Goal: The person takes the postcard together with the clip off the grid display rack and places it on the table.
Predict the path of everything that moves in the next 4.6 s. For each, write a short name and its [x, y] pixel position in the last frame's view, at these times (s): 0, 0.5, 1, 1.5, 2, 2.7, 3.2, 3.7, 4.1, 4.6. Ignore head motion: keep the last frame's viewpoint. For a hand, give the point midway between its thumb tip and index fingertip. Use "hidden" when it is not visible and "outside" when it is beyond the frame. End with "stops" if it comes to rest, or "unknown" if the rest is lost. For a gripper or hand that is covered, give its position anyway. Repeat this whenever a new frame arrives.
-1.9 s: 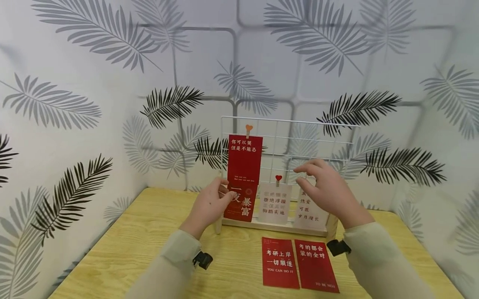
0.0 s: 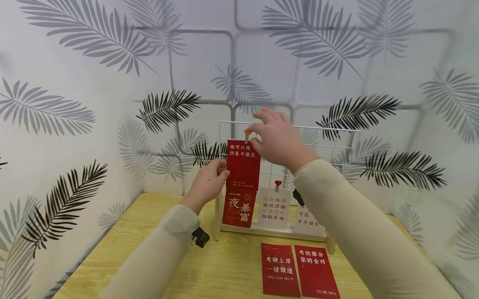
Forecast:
red postcard reading 你可以哭 但是不能怂: [243, 164] [244, 164] [244, 164] [243, 165] [243, 165] [243, 169] [246, 176] [246, 200] [244, 219] [245, 235]
orange heart clip: [248, 134] [247, 134] [247, 133] [245, 136] [245, 137] [247, 139] [257, 149] [280, 176] [295, 197] [315, 211]
left hand: [231, 167] [230, 169] [230, 169] [231, 169] [229, 168] [229, 171] [232, 178] [233, 199] [231, 217] [232, 228]
right hand: [250, 138] [249, 136] [249, 135] [246, 134] [246, 135] [248, 137] [260, 147] [281, 172] [295, 192] [312, 205]

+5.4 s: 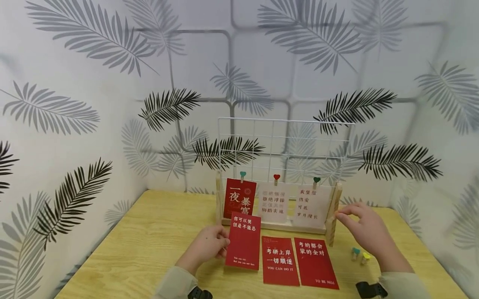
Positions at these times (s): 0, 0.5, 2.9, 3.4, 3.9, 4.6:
orange heart clip: [334, 217] [345, 230] hidden hidden hidden [374, 260]
right hand: [328, 210] [338, 220] unknown

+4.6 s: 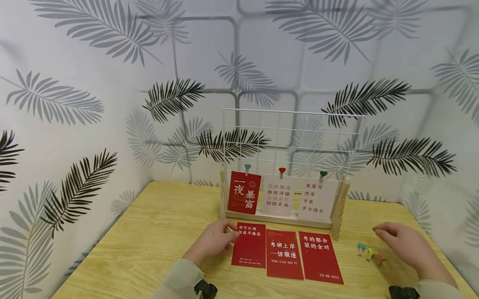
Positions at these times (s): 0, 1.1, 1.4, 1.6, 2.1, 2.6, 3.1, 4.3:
left hand: [240, 226] [250, 218] [257, 215] [263, 214] [275, 211] [288, 209] [299, 206] [300, 203]
right hand: [363, 222] [345, 200] [341, 192] [338, 187] [329, 179] [322, 174] [319, 172] [316, 171]

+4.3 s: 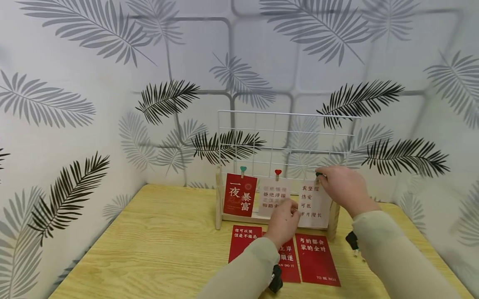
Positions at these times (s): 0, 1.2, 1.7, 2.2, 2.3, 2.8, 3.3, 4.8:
white postcard reading 我坚信 热爱 可抵 岁月漫长: [314, 203] [314, 206] [313, 208] [310, 210] [309, 210] [300, 211] [295, 214] [245, 217]
dark green heart clip: [318, 177] [318, 179] [318, 178] [321, 178] [322, 178] [325, 182] [327, 185] [343, 206]
left hand: [296, 204] [296, 203] [295, 205] [291, 206] [290, 206] [283, 208] [278, 210] [232, 214]
right hand: [312, 173] [313, 174] [314, 174] [316, 174] [317, 175] [321, 176] [323, 181] [336, 198]

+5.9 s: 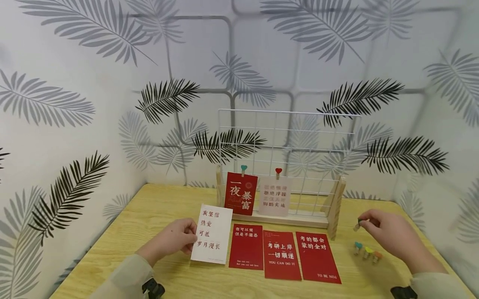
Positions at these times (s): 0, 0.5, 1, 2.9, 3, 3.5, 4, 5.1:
white postcard reading 我坚信 热爱 可抵 岁月漫长: [212, 234] [211, 243] [218, 248] [208, 253] [207, 255] [216, 255] stops
dark green heart clip: [358, 225] [369, 232] [376, 244] [391, 266] stops
left hand: [203, 229] [201, 235] [203, 241] [197, 245] [197, 244] [205, 237] [213, 224] [226, 213]
right hand: [350, 217] [358, 223] [365, 231] [378, 253] [378, 253] [372, 242] [363, 231] [336, 218]

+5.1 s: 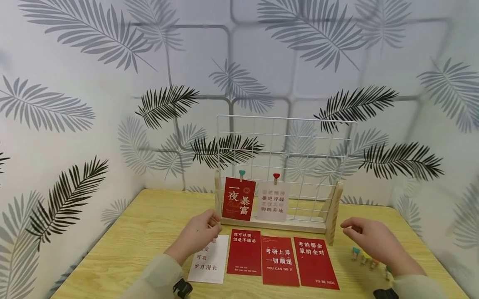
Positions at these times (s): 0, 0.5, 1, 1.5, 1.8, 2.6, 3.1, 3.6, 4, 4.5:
left hand: [225, 217] [234, 215] [243, 212] [254, 205] [258, 201] [260, 199] [260, 197] stops
right hand: [334, 223] [322, 215] [314, 208] [296, 197] [284, 186] [275, 176] stops

